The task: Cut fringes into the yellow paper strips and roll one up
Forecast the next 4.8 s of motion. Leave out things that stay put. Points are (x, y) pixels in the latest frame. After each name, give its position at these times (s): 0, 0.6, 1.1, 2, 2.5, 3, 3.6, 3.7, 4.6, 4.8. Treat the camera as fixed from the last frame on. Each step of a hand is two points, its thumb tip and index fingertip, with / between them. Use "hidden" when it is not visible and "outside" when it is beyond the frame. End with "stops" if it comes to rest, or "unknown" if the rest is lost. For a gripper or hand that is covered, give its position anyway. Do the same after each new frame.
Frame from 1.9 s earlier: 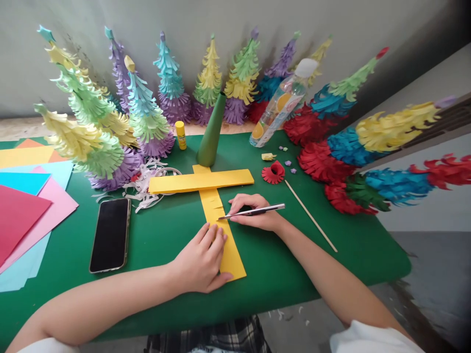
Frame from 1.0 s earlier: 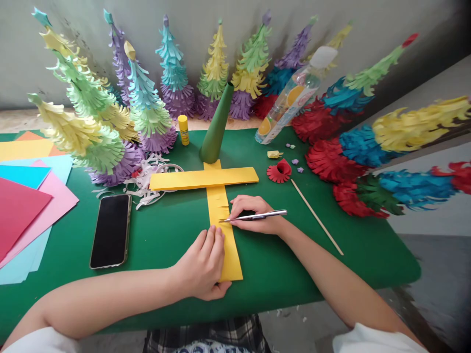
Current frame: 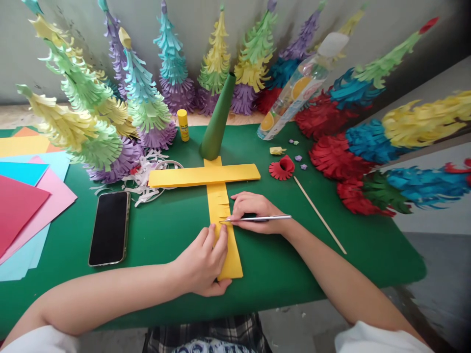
silver craft knife: (257, 219) (260, 218) (267, 217) (270, 211) (264, 215) (267, 213) (258, 221) (258, 221) (261, 226) (263, 226)
right hand: (232, 222)/(233, 224) (236, 221)/(238, 224) (242, 221)/(245, 224) (245, 218)/(248, 219) (239, 220)/(239, 220) (240, 219)/(242, 216) (233, 227)/(234, 226) (233, 228)/(234, 226) (237, 227)/(239, 231) (239, 227)/(242, 231)

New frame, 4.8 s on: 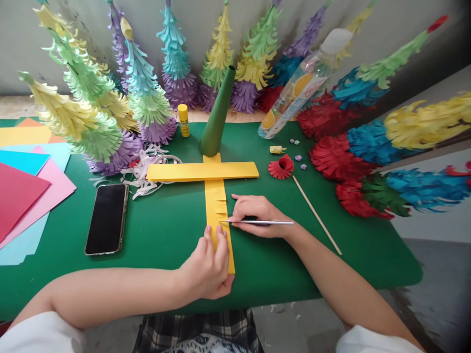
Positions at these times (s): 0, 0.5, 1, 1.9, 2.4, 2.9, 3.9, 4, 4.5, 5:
silver craft knife: (258, 223) (267, 221) (273, 217) (265, 217) (260, 217) (256, 224) (257, 230) (258, 230) (264, 229) (271, 228)
right hand: (234, 223)/(237, 227) (242, 222)/(245, 226) (245, 220)/(248, 222) (238, 221)/(240, 222) (234, 222)/(234, 219) (231, 227)/(230, 227) (231, 230)/(233, 233) (232, 229)/(234, 233) (238, 228)/(240, 234) (245, 228)/(247, 235)

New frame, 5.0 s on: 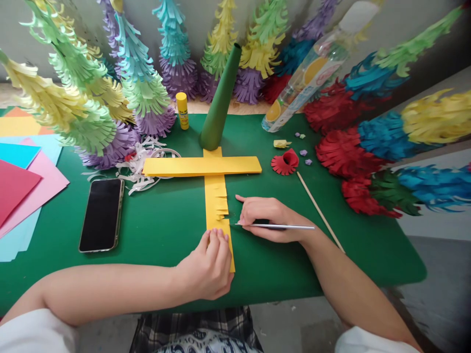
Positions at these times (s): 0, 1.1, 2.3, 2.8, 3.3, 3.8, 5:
silver craft knife: (274, 227) (261, 224) (261, 222) (261, 228) (267, 230) (273, 230) (284, 225)
left hand: (230, 270)/(228, 238) (232, 272)/(231, 238) (234, 264)/(233, 243) stops
right hand: (246, 225)/(248, 233) (235, 226)/(234, 226) (234, 226)/(234, 226) (234, 228)/(236, 232) (240, 228)/(241, 233) (245, 228)/(246, 233) (250, 225)/(256, 230)

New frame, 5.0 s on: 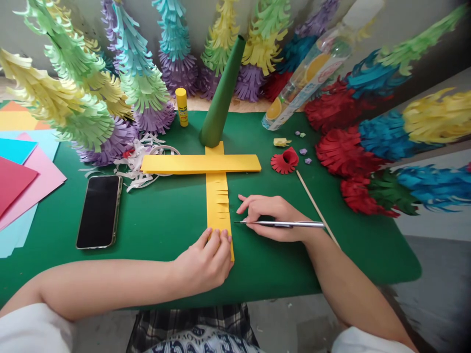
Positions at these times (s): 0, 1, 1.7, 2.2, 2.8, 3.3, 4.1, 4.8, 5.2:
silver craft knife: (282, 224) (268, 221) (261, 225) (261, 227) (268, 231) (279, 229) (266, 225) (262, 229) (263, 231)
right hand: (248, 223)/(254, 228) (239, 223)/(237, 221) (233, 228)/(233, 227) (232, 229)/(233, 230) (241, 228)/(241, 234) (247, 228)/(252, 234) (239, 227)/(239, 228) (234, 233)/(234, 235) (234, 233)/(234, 236)

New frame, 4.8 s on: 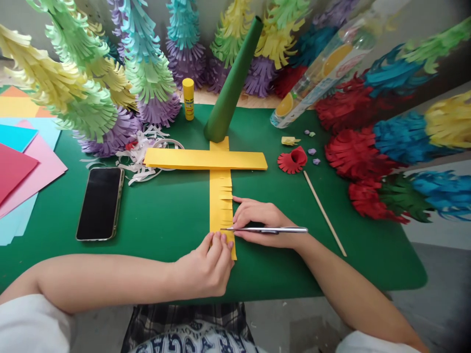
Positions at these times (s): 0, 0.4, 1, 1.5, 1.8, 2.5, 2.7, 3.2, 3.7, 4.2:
silver craft knife: (267, 229) (267, 231) (268, 235) (268, 235) (273, 236) (284, 236) (286, 233) (277, 229) (280, 227) (278, 224)
left hand: (232, 262)/(233, 244) (231, 262)/(233, 243) (231, 261)/(232, 243) (232, 261)/(233, 244) (232, 260)/(233, 243) (232, 261)/(233, 243) (239, 268)/(232, 244) (234, 261)/(233, 243) stops
right hand: (237, 232)/(237, 234) (237, 232)/(237, 235) (238, 233)/(239, 237) (238, 233)/(238, 237) (243, 233)/(242, 238) (252, 233)/(254, 239) (252, 230)/(255, 236) (245, 229)/(244, 232) (247, 228)/(250, 231) (247, 228)/(249, 231)

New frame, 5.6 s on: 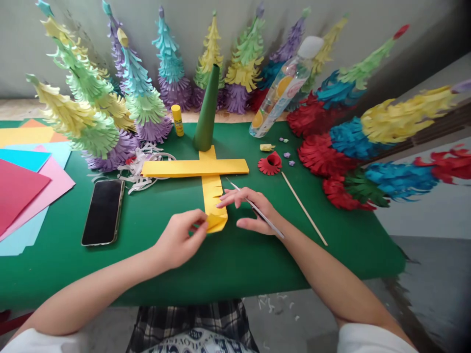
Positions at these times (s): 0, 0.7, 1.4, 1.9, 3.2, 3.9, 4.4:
silver craft knife: (258, 210) (236, 208) stops
left hand: (207, 223)/(209, 228) (210, 212)/(206, 213) (210, 211)/(202, 215) (211, 213)/(206, 215) (213, 214)/(209, 220) (210, 208)/(206, 213) (212, 225)/(209, 214)
right hand: (234, 222)/(233, 210) (213, 215)/(225, 207) (214, 216)/(228, 208) (213, 213)/(226, 210) (210, 217)/(227, 215) (211, 223)/(228, 211) (212, 219)/(229, 212)

